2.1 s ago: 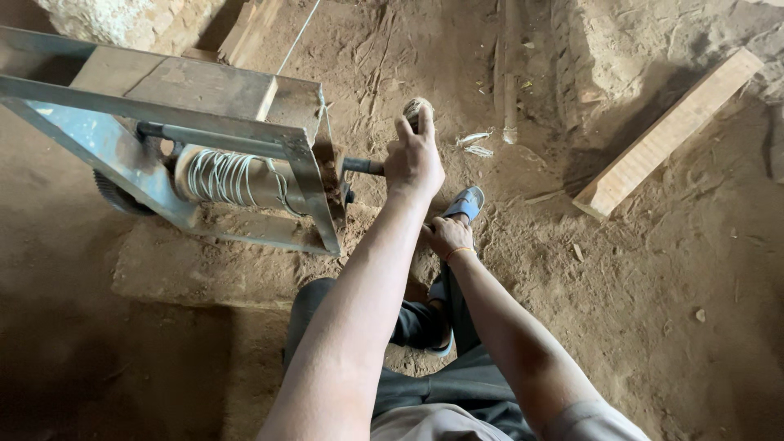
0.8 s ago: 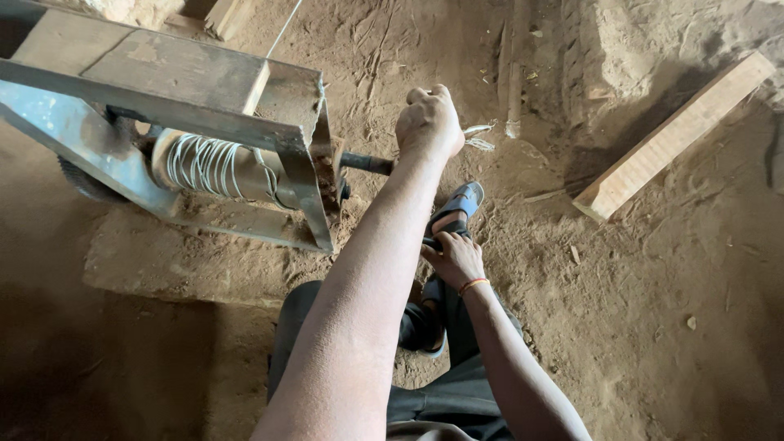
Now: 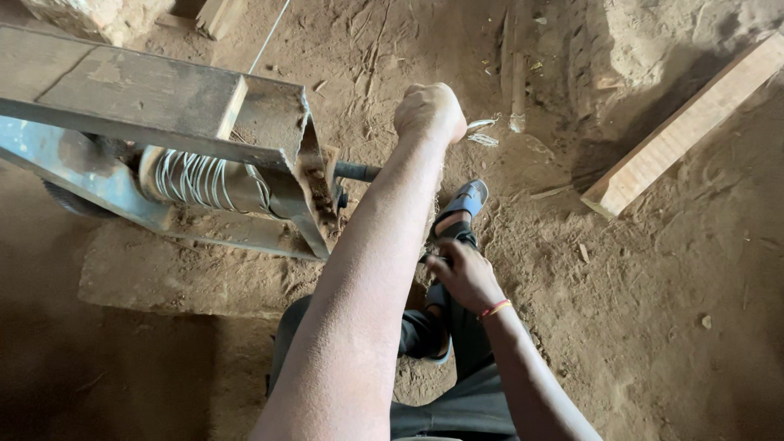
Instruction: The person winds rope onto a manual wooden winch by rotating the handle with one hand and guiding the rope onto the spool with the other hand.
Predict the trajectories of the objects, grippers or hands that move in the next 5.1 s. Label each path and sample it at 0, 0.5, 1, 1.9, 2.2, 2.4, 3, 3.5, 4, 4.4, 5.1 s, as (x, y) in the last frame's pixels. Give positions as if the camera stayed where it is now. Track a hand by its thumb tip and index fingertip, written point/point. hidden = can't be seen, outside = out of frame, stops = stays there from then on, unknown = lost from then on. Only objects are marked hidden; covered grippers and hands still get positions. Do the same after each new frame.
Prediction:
twine-wrapped winch handwheel with crank handle: (423, 172) (419, 172) (415, 176) (412, 184) (417, 182) (415, 186) (413, 186) (414, 184) (413, 184) (413, 183) (409, 188)
left hand: (452, 127)/(431, 111) (451, 126)/(439, 116) (447, 123)/(443, 121) (407, 279)/(391, 229) (417, 271)/(403, 224) (419, 273)/(398, 226) (418, 272)/(411, 243) (421, 267)/(411, 242) (399, 257)/(405, 227) (401, 246)/(413, 234) (402, 235)/(407, 233)
right hand: (429, 257)/(438, 241) (400, 189)/(457, 136) (414, 166)/(447, 128) (401, 177)/(453, 119) (403, 171)/(456, 117) (404, 164)/(456, 113) (407, 137)/(447, 99) (405, 127)/(434, 106) (404, 115)/(428, 110) (408, 107)/(418, 115) (398, 160)/(416, 108)

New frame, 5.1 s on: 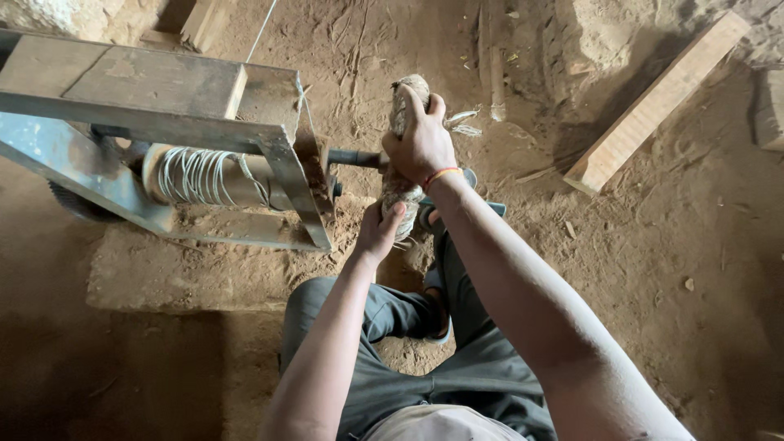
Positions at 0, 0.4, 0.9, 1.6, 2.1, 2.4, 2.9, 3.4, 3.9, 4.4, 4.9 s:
left hand: (401, 206)/(405, 208) (404, 178)/(401, 204) (397, 233)/(380, 188) (406, 210)/(401, 189) (395, 227)/(399, 194) (397, 214)/(403, 199) (398, 216)/(397, 199) (392, 203)/(396, 194) (389, 190)/(403, 199) (390, 189)/(396, 201) (401, 220)/(396, 206)
right hand: (393, 134)/(406, 85) (398, 107)/(408, 72) (399, 102)/(409, 71) (402, 92)/(403, 78) (397, 96)/(394, 92) (407, 91)/(398, 90) (414, 73)/(427, 82) (444, 106)/(464, 118) (445, 92)/(461, 105) (442, 87)/(458, 100) (442, 87)/(457, 100)

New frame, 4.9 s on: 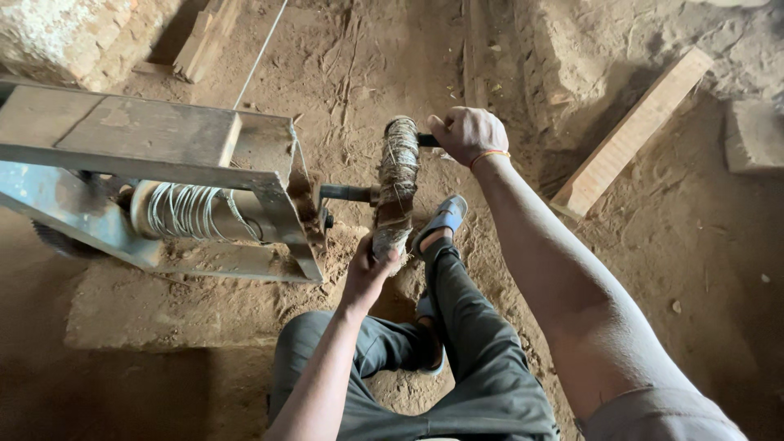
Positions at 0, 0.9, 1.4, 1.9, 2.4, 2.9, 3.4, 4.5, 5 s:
left hand: (394, 254)/(389, 237) (403, 274)/(387, 237) (407, 270)/(393, 232) (412, 255)/(402, 242) (400, 279)/(390, 249) (403, 271)/(396, 249) (415, 274)/(406, 259) (386, 265)/(381, 218) (379, 264)/(376, 223)

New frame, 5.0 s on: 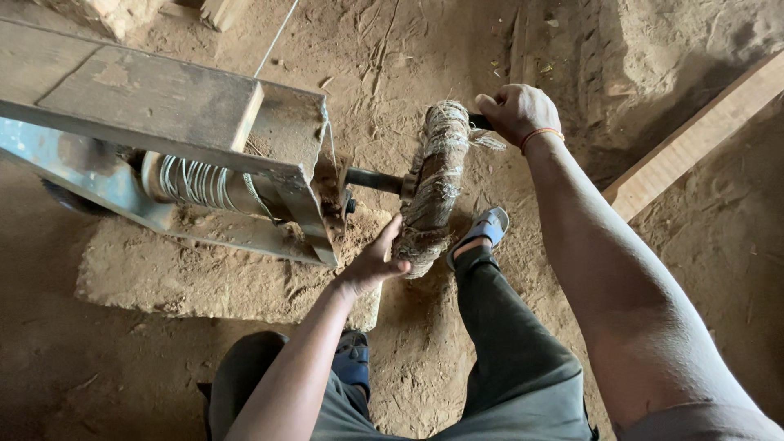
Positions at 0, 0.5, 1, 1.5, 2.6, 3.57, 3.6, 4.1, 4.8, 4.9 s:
twine-wrapped winch handwheel with crank handle: (436, 187) (435, 188) (447, 189) (438, 179) (448, 188) (452, 192) (453, 192) (446, 188) stops
left hand: (402, 266)/(398, 213) (403, 259)/(414, 213) (414, 256)/(411, 216) (401, 261)/(411, 210) (408, 265)/(419, 218) (426, 233)/(416, 220) (424, 233)/(418, 222) (419, 218)/(428, 229) (415, 252)/(425, 227) (416, 263)/(424, 236)
right hand: (480, 99)/(494, 109) (480, 102)/(493, 112) (487, 104)/(500, 113) (478, 95)/(495, 107) (478, 114)/(491, 120) (489, 129)/(481, 123) (490, 129)/(482, 123) (485, 163)/(480, 138) (475, 168)/(475, 162) (474, 167)/(473, 161)

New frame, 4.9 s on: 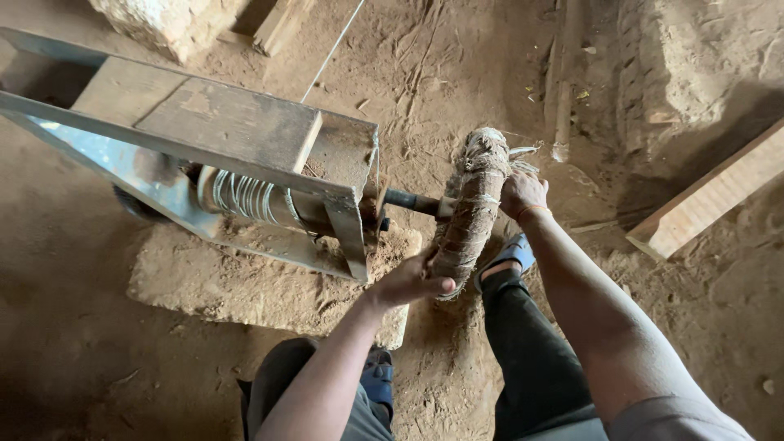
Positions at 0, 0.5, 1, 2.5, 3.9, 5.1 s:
twine-wrapped winch handwheel with crank handle: (473, 211) (473, 208) (474, 205) (467, 196) (464, 205) (464, 213)
left hand: (450, 284)/(457, 257) (461, 272)/(461, 270) (472, 244)/(471, 259) (493, 255)/(445, 206) (485, 230)/(471, 173) (486, 186)/(468, 128)
right hand: (505, 189)/(505, 183) (494, 195)/(499, 186) (490, 212)/(493, 201) (467, 249)/(475, 232) (457, 276)/(473, 271) (461, 297)/(473, 284)

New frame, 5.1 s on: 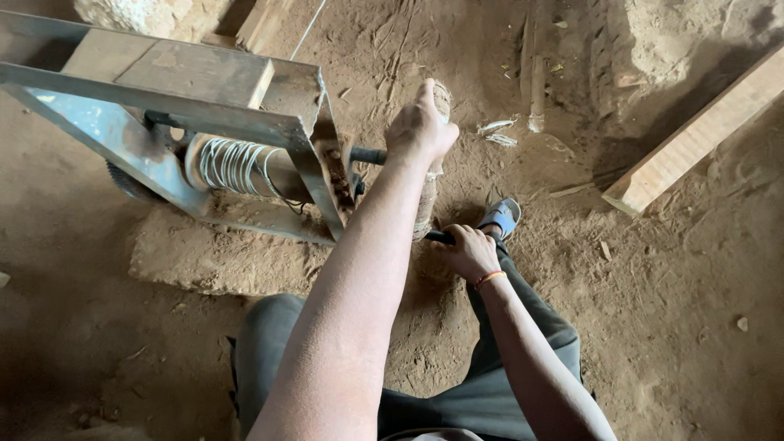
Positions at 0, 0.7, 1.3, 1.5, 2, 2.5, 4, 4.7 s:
left hand: (442, 129)/(422, 79) (442, 106)/(431, 78) (455, 102)/(449, 102) (459, 97)/(453, 101) (402, 241)/(405, 198) (427, 247)/(423, 206) (432, 215)/(428, 184) (420, 198)/(413, 218)
right hand: (433, 244)/(445, 234) (439, 219)/(460, 187) (407, 151)/(450, 93) (411, 147)/(453, 93) (419, 140)/(440, 84) (421, 130)/(436, 76) (422, 95)/(428, 75) (422, 93)/(426, 81)

